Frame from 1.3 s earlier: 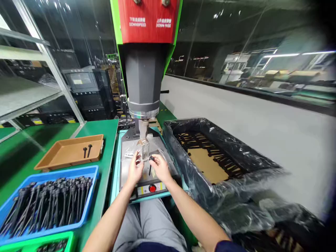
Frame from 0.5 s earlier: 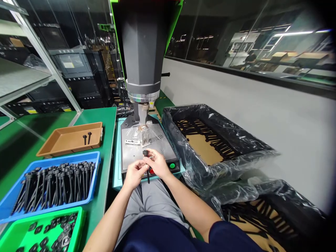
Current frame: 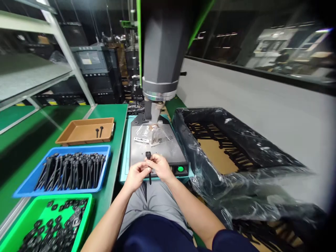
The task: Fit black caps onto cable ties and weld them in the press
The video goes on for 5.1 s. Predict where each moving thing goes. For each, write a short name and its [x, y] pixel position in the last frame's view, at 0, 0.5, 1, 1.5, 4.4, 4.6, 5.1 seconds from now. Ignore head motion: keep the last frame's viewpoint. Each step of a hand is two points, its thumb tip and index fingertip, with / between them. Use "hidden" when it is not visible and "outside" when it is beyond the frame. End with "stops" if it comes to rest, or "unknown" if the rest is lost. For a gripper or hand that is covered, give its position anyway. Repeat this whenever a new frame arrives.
black cable tie with cap: [149, 167] [132, 177] [130, 179] hidden hidden hidden hidden
small black cap: hidden hidden hidden hidden hidden [132, 196] [148, 192]
left hand: [152, 168]/[152, 166] [135, 178]/[134, 177] [133, 179]/[132, 181] [67, 174]/[66, 171] [97, 201]/[97, 200] [131, 196]/[131, 196] [148, 196]/[146, 193]
right hand: [147, 161]/[149, 162] [128, 169]/[132, 171] [128, 173]/[129, 175] [137, 175]/[136, 178] unknown

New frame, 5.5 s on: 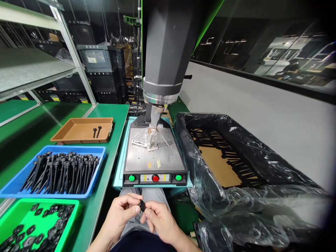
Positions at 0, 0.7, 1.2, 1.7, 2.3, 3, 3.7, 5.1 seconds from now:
black cable tie: [144, 211] [145, 209] [147, 208] [151, 212] [161, 196] [154, 165] hidden [152, 138]
small black cap: [142, 205] [143, 202] [144, 201] [146, 194] [155, 177] [152, 150] hidden hidden
clear plastic film: [154, 137] [154, 137] [154, 137] [154, 137] [154, 137] [154, 137] hidden [161, 136]
left hand: [139, 209]/[138, 206] [140, 204]/[139, 201] [142, 201]/[141, 200] [143, 195]/[144, 194] [148, 175]/[148, 169] [140, 140]/[142, 137] [149, 143]/[145, 134] [147, 149]/[143, 139]
right hand: [145, 209]/[143, 218] [147, 205]/[146, 213] [147, 205]/[145, 213] [147, 198]/[144, 203] [158, 176]/[154, 173] [151, 151]/[148, 150] unknown

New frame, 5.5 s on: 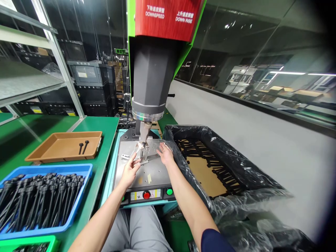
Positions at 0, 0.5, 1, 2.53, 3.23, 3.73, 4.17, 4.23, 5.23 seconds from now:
left hand: [140, 163]/[136, 153] [142, 164]/[137, 153] [142, 163]/[137, 152] [118, 196]/[112, 186] [120, 195]/[112, 186] [120, 195]/[112, 186] [122, 193]/[116, 182] [128, 190]/[123, 178] [142, 161]/[137, 151]
right hand: [162, 144]/[163, 143] [160, 147]/[158, 148] [160, 146]/[156, 149] [171, 191]/[176, 179] [170, 191]/[177, 179] [171, 190]/[177, 180] [171, 190]/[177, 180] [171, 190]/[177, 180] [144, 168]/[140, 163]

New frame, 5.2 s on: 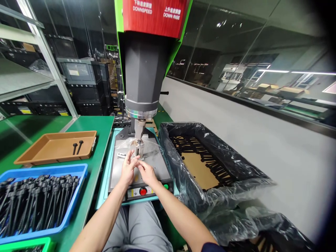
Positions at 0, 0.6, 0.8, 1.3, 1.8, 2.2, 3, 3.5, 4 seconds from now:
black cable tie: [137, 150] [139, 148] [139, 148] [139, 148] [148, 158] [144, 171] [135, 184] [133, 189] [130, 191]
small black cap: hidden [140, 142] [141, 142] [141, 142] [151, 151] [147, 164] [135, 179] [132, 175] [129, 177]
clear plastic film: [145, 148] [153, 148] [153, 148] [154, 148] [143, 150] stops
left hand: [137, 158]/[132, 149] [140, 158]/[134, 146] [139, 157]/[133, 145] [138, 158]/[132, 147] [137, 164]/[132, 152] [142, 179]/[142, 171] [135, 188]/[138, 186] [133, 192]/[136, 189] [130, 195]/[133, 189]
right hand: [140, 165]/[136, 161] [138, 144]/[140, 140] [139, 142]/[139, 140] [140, 143]/[140, 142] [150, 152]/[151, 151] [147, 165]/[147, 161] [133, 185]/[134, 176] [131, 182]/[132, 173] [127, 184]/[129, 173]

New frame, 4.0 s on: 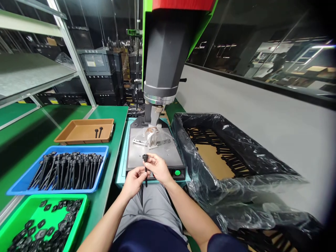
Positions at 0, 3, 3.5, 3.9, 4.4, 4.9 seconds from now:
black cable tie: hidden hidden hidden hidden [144, 202] [148, 209]
small black cap: hidden hidden [126, 195] [133, 191] [136, 194] [141, 194]
left hand: [147, 173]/[149, 169] [98, 205]/[102, 201] [127, 196]/[125, 195] [134, 195]/[133, 190] [136, 197]/[135, 193] [139, 197]/[138, 193]

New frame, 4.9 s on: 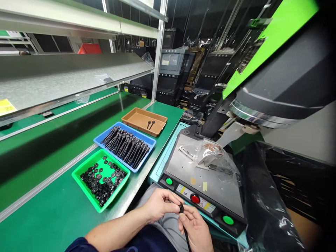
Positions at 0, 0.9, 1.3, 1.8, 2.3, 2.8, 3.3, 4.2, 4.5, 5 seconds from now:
black cable tie: [186, 231] [185, 232] [184, 230] [183, 214] [184, 220] [203, 225] [217, 180] [219, 154] [221, 153] [218, 151]
small black cap: [181, 209] [181, 210] [181, 209] [182, 207] [183, 213] [203, 203] [217, 167] [227, 150] [228, 148] [224, 145]
clear plastic film: [214, 157] [214, 157] [214, 157] [214, 157] [214, 157] [214, 157] [214, 157] [233, 166] [233, 165] [235, 161]
left hand: [181, 211]/[179, 205] [180, 213]/[180, 208] [181, 211]/[181, 208] [184, 209]/[181, 208] [184, 215]/[185, 214] [196, 203]/[199, 202] [211, 162]/[208, 155] [217, 156]/[214, 146] stops
right hand: [180, 212]/[180, 207] [180, 213]/[180, 210] [179, 213]/[179, 209] [180, 214]/[183, 209] [181, 218]/[183, 214] [198, 206]/[195, 196] [212, 166]/[211, 162] [220, 152]/[221, 147] [222, 148]/[221, 144] [222, 145]/[221, 141]

